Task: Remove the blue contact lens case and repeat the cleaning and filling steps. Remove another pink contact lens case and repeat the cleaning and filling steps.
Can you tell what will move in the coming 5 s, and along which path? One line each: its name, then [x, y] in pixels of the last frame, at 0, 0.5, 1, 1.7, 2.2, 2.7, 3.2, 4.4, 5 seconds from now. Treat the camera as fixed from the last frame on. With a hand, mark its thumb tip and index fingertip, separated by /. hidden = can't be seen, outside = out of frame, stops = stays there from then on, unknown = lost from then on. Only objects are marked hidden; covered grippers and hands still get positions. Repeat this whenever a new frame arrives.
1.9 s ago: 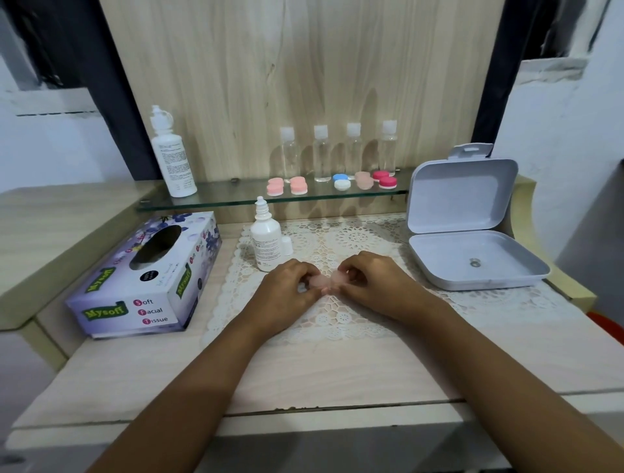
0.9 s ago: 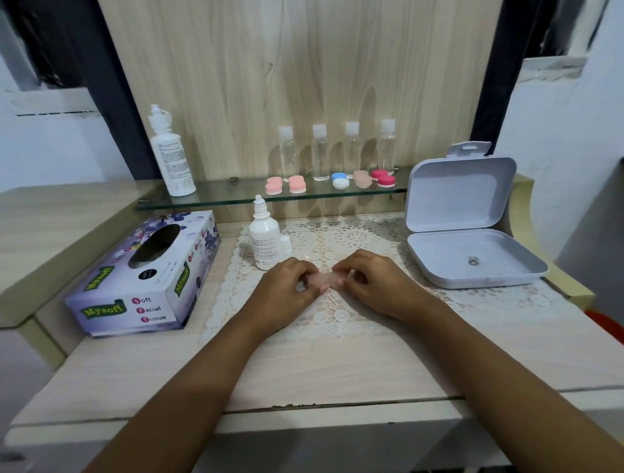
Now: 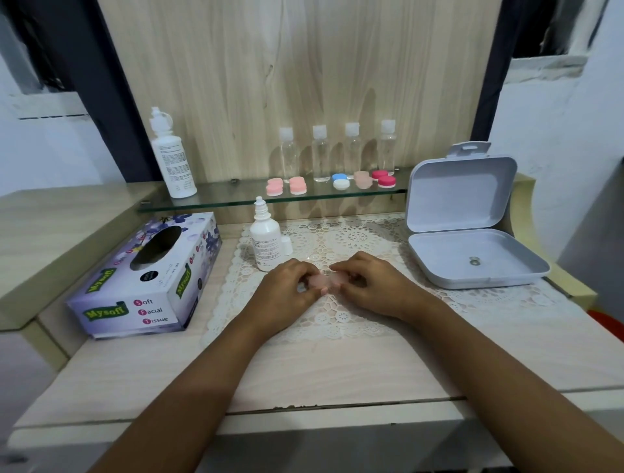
translucent pale pink contact lens case: [329, 280] [327, 281] [330, 273] [322, 180] stops
clear contact lens case base: [340, 185] [340, 185] [340, 185] hidden hidden hidden [341, 182] [336, 284] [336, 285]
blue lens case cap: [339, 177] [339, 177] [339, 177] [339, 177] [339, 177] [339, 177] [339, 175] [328, 280] [325, 282]
white lens case cap: [341, 183] [341, 183] [341, 183] hidden hidden hidden hidden [346, 281] [345, 282]
left hand: [328, 285]/[321, 270] [328, 284]/[321, 271] [324, 279]/[314, 251] [327, 281]/[318, 257] [327, 282]/[320, 260] [327, 282]/[318, 259] [327, 282]/[318, 259] [332, 280]/[332, 270] [331, 288]/[330, 279]
right hand: [333, 280]/[326, 260] [335, 279]/[335, 269] [340, 276]/[334, 266] [322, 185]/[333, 177] [313, 185]/[328, 180] [332, 167]/[344, 168] [345, 182]/[349, 185] [334, 289]/[331, 276] [338, 285]/[334, 276]

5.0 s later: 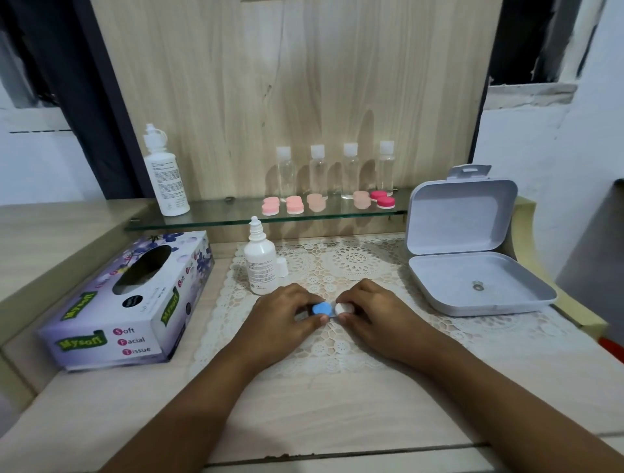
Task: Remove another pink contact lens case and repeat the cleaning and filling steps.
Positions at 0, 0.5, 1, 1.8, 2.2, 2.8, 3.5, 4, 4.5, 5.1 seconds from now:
blue lens case cap: [323, 308] [319, 309] [319, 310] [319, 310] [318, 312] [315, 304] [326, 286] stops
left hand: [329, 314]/[328, 303] [337, 322]/[321, 288] [333, 315]/[329, 288] [331, 315]/[329, 296] [342, 320]/[323, 305] [326, 306]/[327, 283] [327, 285]/[328, 279] [327, 307]/[322, 301] [327, 321]/[323, 311] [327, 323]/[323, 313]

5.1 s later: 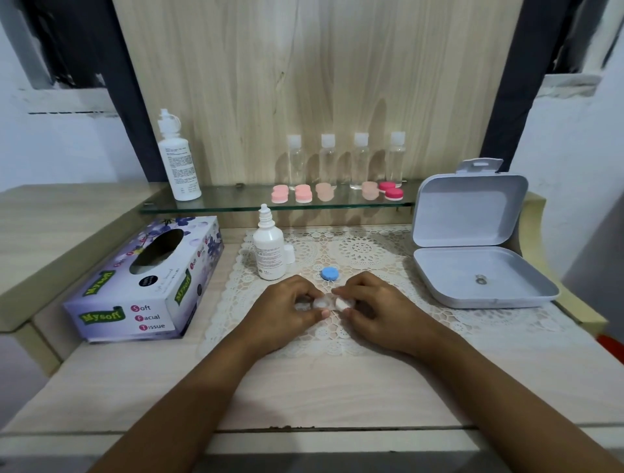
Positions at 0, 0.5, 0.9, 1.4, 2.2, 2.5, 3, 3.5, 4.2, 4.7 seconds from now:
clear contact lens case base: [332, 304] [333, 304] [333, 304] [331, 304] [331, 304] [331, 304] [334, 303] [346, 280] [463, 253] hidden
white lens case cap: [343, 303] [344, 302] [345, 301] [345, 300] [352, 273] stops
left hand: [331, 309]/[327, 299] [331, 308]/[326, 297] [331, 307]/[327, 297] [331, 308]/[327, 297] [329, 308]/[324, 298] [330, 308]/[325, 299] [331, 307]/[330, 294] [332, 302]/[327, 276] stops
right hand: [337, 307]/[326, 283] [330, 309]/[331, 275] [335, 310]/[331, 277] [348, 300]/[338, 290] [356, 277]/[357, 283] [356, 275]/[352, 265] [342, 310]/[339, 289] [357, 287]/[355, 273] [479, 262]/[476, 245] [506, 281]/[470, 268]

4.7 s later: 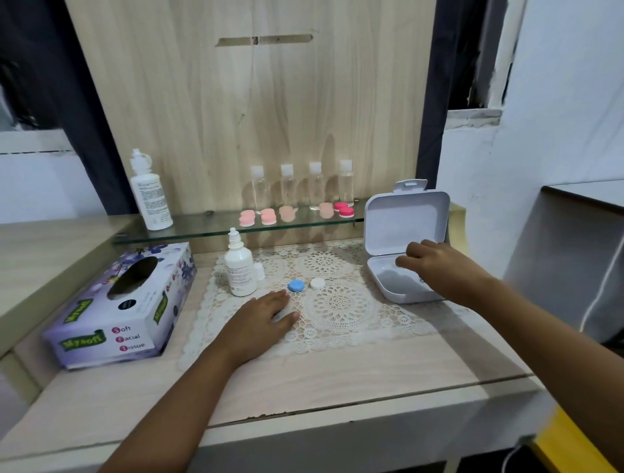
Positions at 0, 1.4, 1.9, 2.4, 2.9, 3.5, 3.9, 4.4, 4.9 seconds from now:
white facial tissue: hidden hidden hidden hidden hidden [148, 269] [144, 271] [139, 273] [134, 276]
purple tissue box: [125, 304] [125, 304] [125, 304] [125, 304] [125, 304] [135, 303] [140, 304] [142, 305] [133, 300]
left hand: [298, 311]/[291, 288] [250, 248]/[252, 257] [136, 277]/[150, 277] [141, 291]/[153, 283] [143, 277]/[150, 276] [136, 263]/[142, 270] [161, 270]/[162, 277] [149, 281]/[157, 285] [134, 256]/[131, 265]
right hand: [441, 278]/[413, 270] [316, 305]/[317, 300] [315, 306]/[313, 299] stops

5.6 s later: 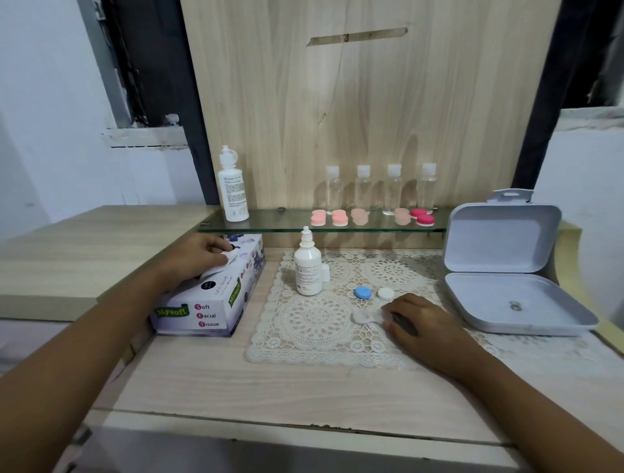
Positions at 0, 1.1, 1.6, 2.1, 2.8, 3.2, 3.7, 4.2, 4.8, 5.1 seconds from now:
white facial tissue: [226, 256] [310, 270] [368, 307] [374, 308] [376, 309] [375, 309] [374, 309] [373, 309] [371, 304] [356, 278]
left hand: [229, 258]/[235, 250] [320, 239]/[330, 243] [360, 300]/[374, 289] [369, 313]/[364, 314] [365, 318]/[366, 315] [365, 311]/[367, 307] [363, 311]/[365, 307] [364, 310]/[364, 306] [358, 307]/[360, 306] [351, 291]/[356, 287]
right hand: [384, 318]/[382, 312] [384, 317]/[382, 310] [385, 319]/[384, 316] [382, 319]/[392, 320] [381, 319]/[389, 313] [382, 321]/[392, 319] [384, 320]/[387, 314] [382, 319]/[386, 314] [379, 319]/[384, 312] [383, 316]/[380, 302]

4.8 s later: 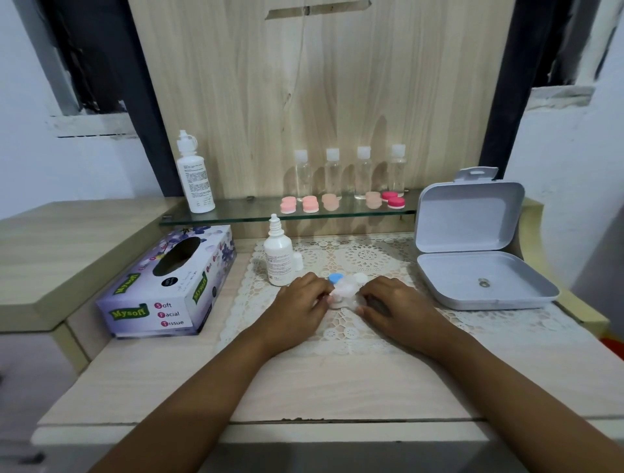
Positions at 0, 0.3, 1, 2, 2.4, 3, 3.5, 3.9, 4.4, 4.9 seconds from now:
clear contact lens case base: [345, 303] [343, 304] [343, 304] [344, 304] [343, 303] [343, 303] [343, 304] [343, 303] [347, 295] [349, 289]
white facial tissue: [344, 291] [327, 265] [373, 286] [354, 295] [353, 293] [352, 294] [351, 294] [356, 297] [363, 279] [369, 263]
left hand: [331, 294]/[334, 293] [323, 279]/[327, 274] [340, 279]/[341, 269] [344, 301]/[344, 296] [342, 302]/[342, 298] [342, 302]/[342, 300] [343, 302]/[340, 301] [345, 302]/[344, 297] [345, 305]/[349, 276] [342, 300]/[344, 280]
right hand: [353, 305]/[357, 297] [356, 301]/[353, 287] [372, 273]/[383, 277] [361, 311]/[360, 309] [354, 310]/[353, 306] [357, 312]/[352, 304] [359, 313]/[354, 305] [359, 311]/[364, 307] [365, 287]/[365, 283] [380, 269]/[376, 259]

